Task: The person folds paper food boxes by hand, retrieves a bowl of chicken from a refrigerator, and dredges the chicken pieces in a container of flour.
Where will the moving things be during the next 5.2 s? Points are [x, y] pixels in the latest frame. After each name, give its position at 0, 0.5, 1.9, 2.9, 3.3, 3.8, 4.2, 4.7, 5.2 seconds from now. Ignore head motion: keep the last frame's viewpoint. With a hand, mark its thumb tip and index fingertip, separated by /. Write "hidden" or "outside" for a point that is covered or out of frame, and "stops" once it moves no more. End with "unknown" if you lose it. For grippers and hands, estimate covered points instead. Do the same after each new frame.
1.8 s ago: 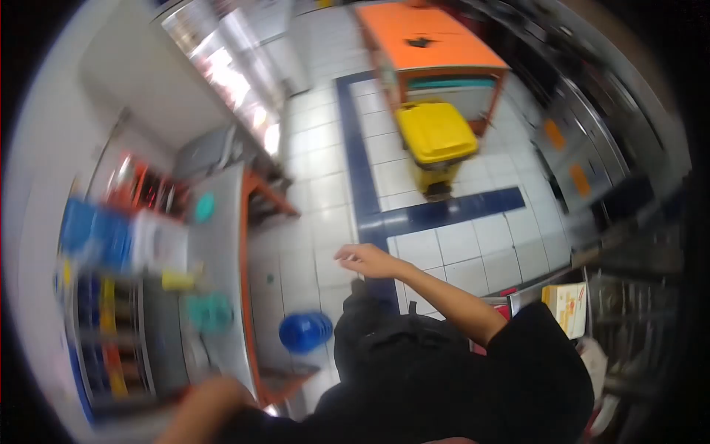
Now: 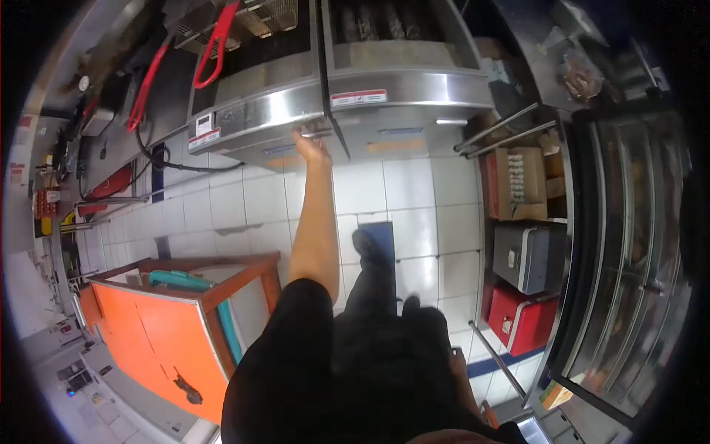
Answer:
steel fryer cabinet door: [277, 152] [276, 176] [237, 254] hidden hidden hidden hidden hidden hidden
sliding glass door of food warmer: hidden hidden hidden [621, 324] [616, 323] [636, 249] [644, 224] [638, 230] [640, 236]
left hand: [297, 133]/[301, 134] [291, 170]/[293, 181] [224, 253]/[224, 252] [543, 312]/[548, 311] [603, 378]/[615, 388] [636, 321]/[659, 313] [640, 312]/[661, 305] [635, 316]/[659, 303] [624, 333]/[656, 311]
right hand: [445, 352]/[449, 349] [450, 278]/[453, 273] [313, 139]/[311, 141] [462, 353]/[458, 350] [535, 392]/[532, 388] [654, 354]/[661, 347] [668, 320]/[667, 320] unknown

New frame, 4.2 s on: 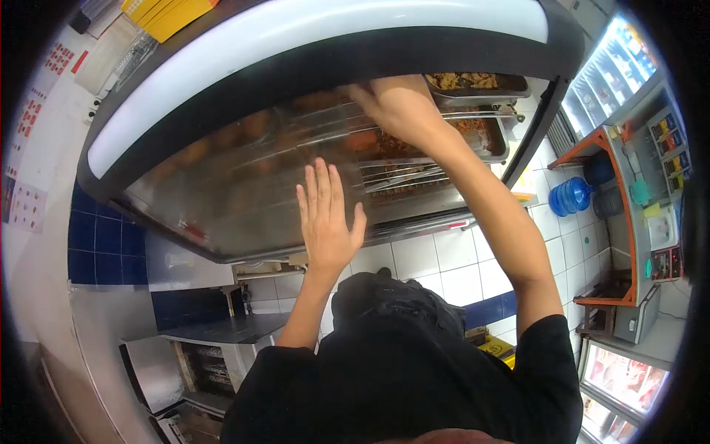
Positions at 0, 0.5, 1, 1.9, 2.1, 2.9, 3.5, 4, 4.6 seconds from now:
sliding glass door of food warmer: [272, 178] [284, 176] [288, 174] hidden hidden hidden hidden hidden hidden
left hand: [357, 207]/[331, 165] [367, 204]/[332, 162] [400, 196]/[350, 154] [578, 226]/[581, 198] [588, 274]/[592, 255] [627, 333]/[628, 331] unknown
right hand: [357, 93]/[362, 84] [362, 82]/[371, 66] [464, 200]/[464, 193] [492, 370]/[485, 372] [541, 365]/[535, 366] [592, 403]/[591, 403] unknown

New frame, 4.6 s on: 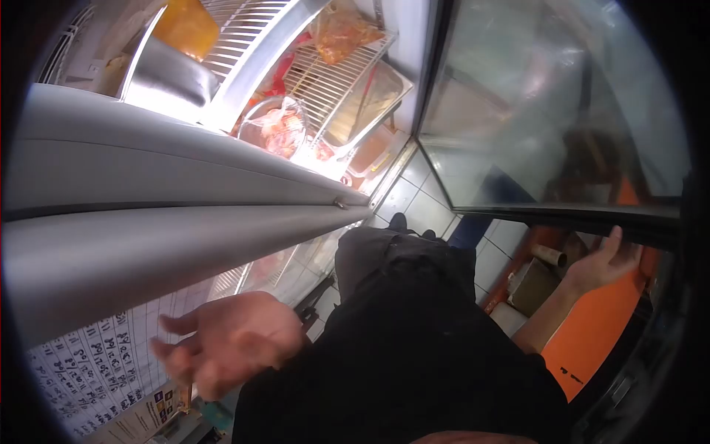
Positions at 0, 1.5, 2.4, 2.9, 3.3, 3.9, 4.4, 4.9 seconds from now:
glass refrigerator door with poster: [544, 117] [391, 79] stops
metal bowl of raw chicken: hidden outside outside outside [474, 283] [541, 342] [583, 336] [612, 320]
left hand: [239, 332]/[210, 355] [294, 284]/[266, 268] [284, 287]/[281, 278] [258, 300]/[250, 286] [290, 322]/[240, 318] [389, 306]/[385, 286] [469, 283]/[467, 265] [497, 181]/[497, 174]

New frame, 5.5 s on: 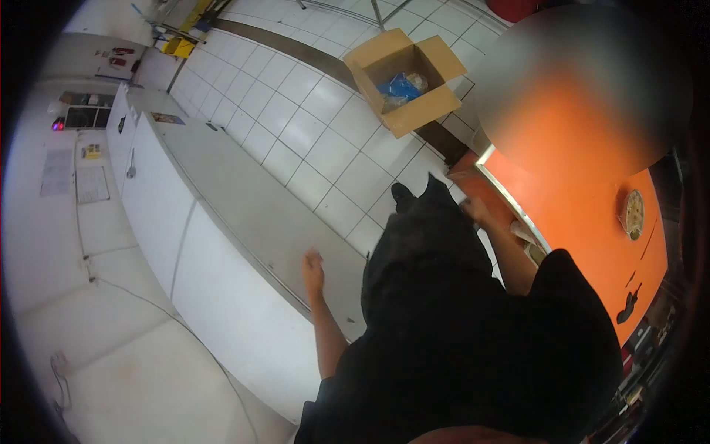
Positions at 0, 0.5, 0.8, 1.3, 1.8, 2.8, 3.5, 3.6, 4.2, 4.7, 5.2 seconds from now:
open cardboard box: [404, 83] [404, 83] [404, 83] [404, 83] [404, 83] [404, 83] [404, 83] [404, 83] [427, 104] stops
deep steel pan of flour: hidden [504, 123] [504, 123] [504, 123] [504, 123] [504, 123] [504, 123] [504, 123] [507, 113] [496, 99] [479, 79]
left hand: [320, 256]/[317, 252] [269, 198]/[269, 196] [197, 112]/[200, 113] [216, 111]/[220, 111] outside outside [488, 13]/[489, 18] [490, 37]/[490, 42] [499, 98]/[494, 100] [485, 84]/[482, 85] [467, 54]/[464, 58]
right hand: [459, 203]/[459, 208] [386, 92]/[386, 100] [347, 105]/[351, 108] [327, 99]/[334, 107] [334, 84]/[338, 92] [399, 12]/[394, 15] [440, 44]/[442, 42] [444, 65]/[451, 60] [425, 85]/[434, 86] [475, 93]/[470, 94] [460, 72]/[454, 77]

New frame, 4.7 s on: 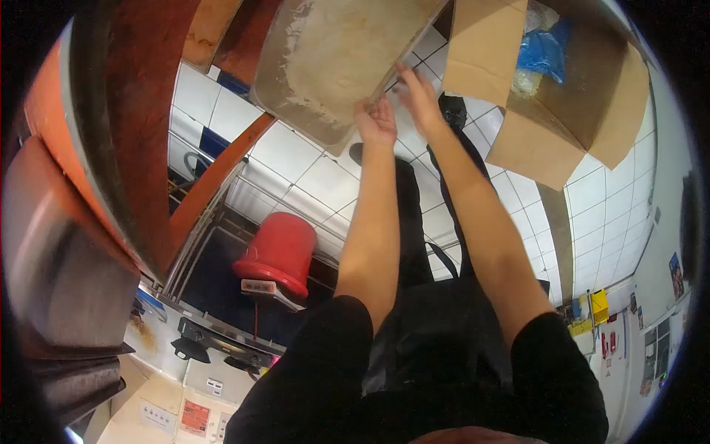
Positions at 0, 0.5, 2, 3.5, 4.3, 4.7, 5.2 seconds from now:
deep steel pan of flour: [338, 61] [381, 106] [162, 358] hidden hidden hidden hidden
left hand: [362, 98]/[368, 95] [394, 172]/[402, 160] [202, 395]/[202, 385] unknown
right hand: [402, 71]/[403, 74] [425, 130]/[434, 119] [181, 370]/[179, 360] unknown

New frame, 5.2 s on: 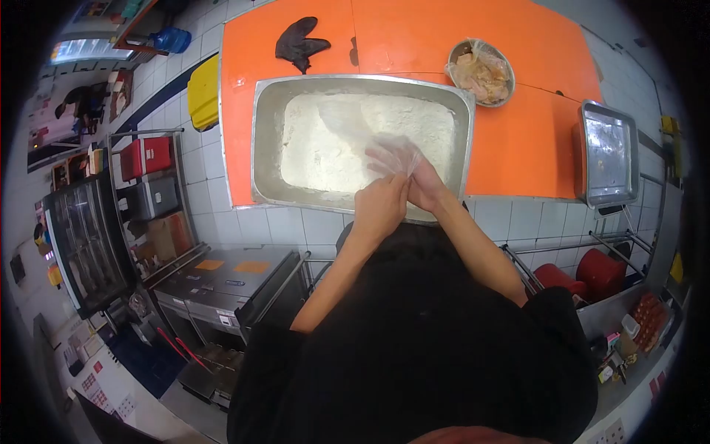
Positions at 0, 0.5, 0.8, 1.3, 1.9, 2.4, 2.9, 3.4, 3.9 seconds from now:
raw chicken piece: hidden hidden hidden hidden hidden hidden [454, 75] [430, 188] [430, 188]
left hand: [405, 184]/[402, 186] [412, 197]/[410, 197] [420, 199]/[416, 199] [401, 198]/[397, 190] [380, 188]/[375, 183] stops
right hand: [400, 142]/[378, 143] [413, 143]/[384, 144] [411, 143]/[386, 142] [440, 103]/[434, 100] [470, 72]/[470, 71] [466, 70]/[468, 69] [456, 76]/[455, 79] [460, 68]/[459, 69] [487, 103]/[484, 98]

